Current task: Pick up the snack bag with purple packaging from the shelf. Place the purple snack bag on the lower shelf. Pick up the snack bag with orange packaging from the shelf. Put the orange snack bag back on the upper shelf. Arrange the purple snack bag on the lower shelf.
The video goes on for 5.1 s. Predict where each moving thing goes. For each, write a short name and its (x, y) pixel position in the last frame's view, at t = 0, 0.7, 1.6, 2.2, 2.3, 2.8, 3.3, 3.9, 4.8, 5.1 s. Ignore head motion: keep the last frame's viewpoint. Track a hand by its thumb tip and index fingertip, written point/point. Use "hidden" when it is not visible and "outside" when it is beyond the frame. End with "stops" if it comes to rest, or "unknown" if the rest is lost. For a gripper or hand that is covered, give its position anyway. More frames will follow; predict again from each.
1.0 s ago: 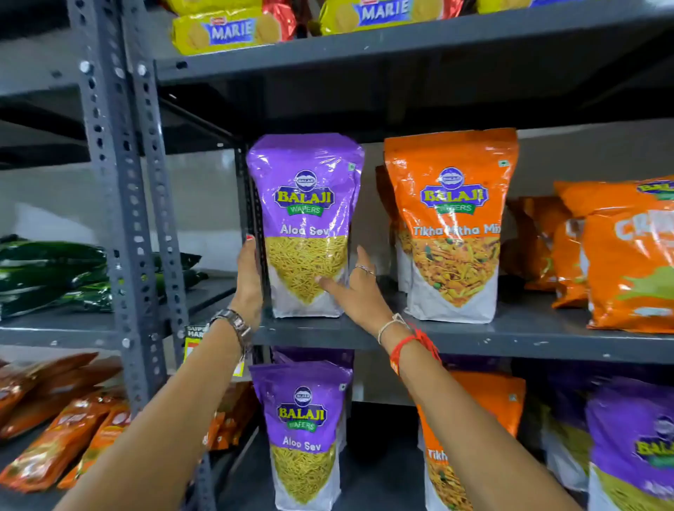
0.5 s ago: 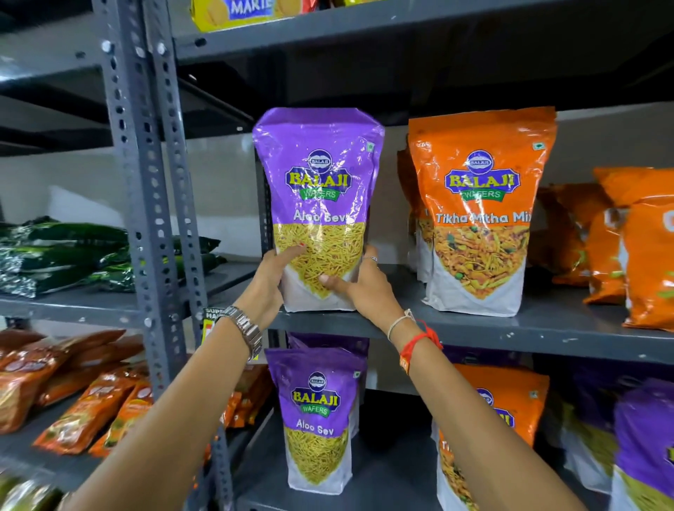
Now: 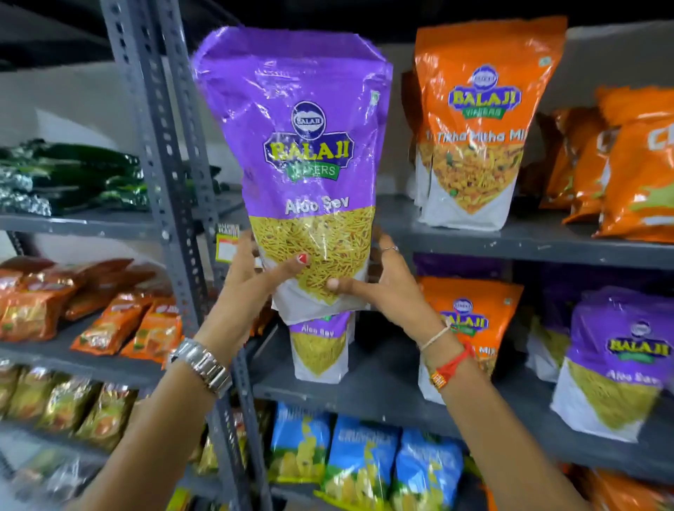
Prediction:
purple Balaji Aloo Sev bag: (305, 177) (364, 326) (372, 325) stops
orange Balaji Tikha Mitha Mix bag: (467, 337) (467, 337) (462, 327) (469, 342) (473, 341) (433, 275) (340, 133) (316, 131) (324, 192) (324, 192)
left hand: (306, 262)/(286, 227) (366, 380)/(337, 344) (436, 367)/(421, 345) (449, 385)/(434, 364) (450, 387)/(435, 365) (413, 345)/(398, 319) (329, 200)/(317, 187) (308, 169)/(299, 167) (344, 329)/(336, 325) (361, 354)/(343, 344)
right hand: (327, 284)/(353, 235) (379, 392)/(393, 350) (447, 369)/(491, 357) (456, 400)/(488, 381) (458, 402)/(492, 382) (432, 373)/(475, 330) (339, 225)/(385, 187) (313, 182)/(343, 169) (393, 338)/(413, 330) (378, 361)/(389, 348)

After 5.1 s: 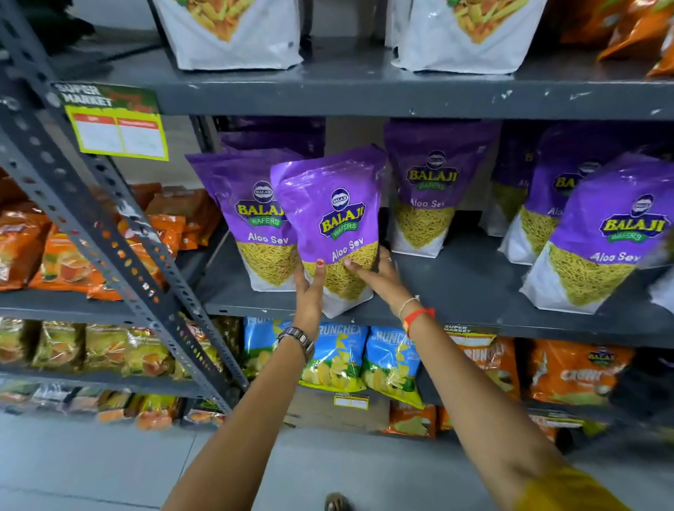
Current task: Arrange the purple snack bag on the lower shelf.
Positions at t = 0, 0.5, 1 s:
purple Balaji Aloo Sev bag: (335, 232) (413, 212) (440, 223)
left hand: (323, 263)/(300, 252) (382, 240)/(377, 232) (410, 249)/(395, 240)
right hand: (343, 266)/(356, 251) (403, 245)/(429, 237) (435, 258)/(461, 253)

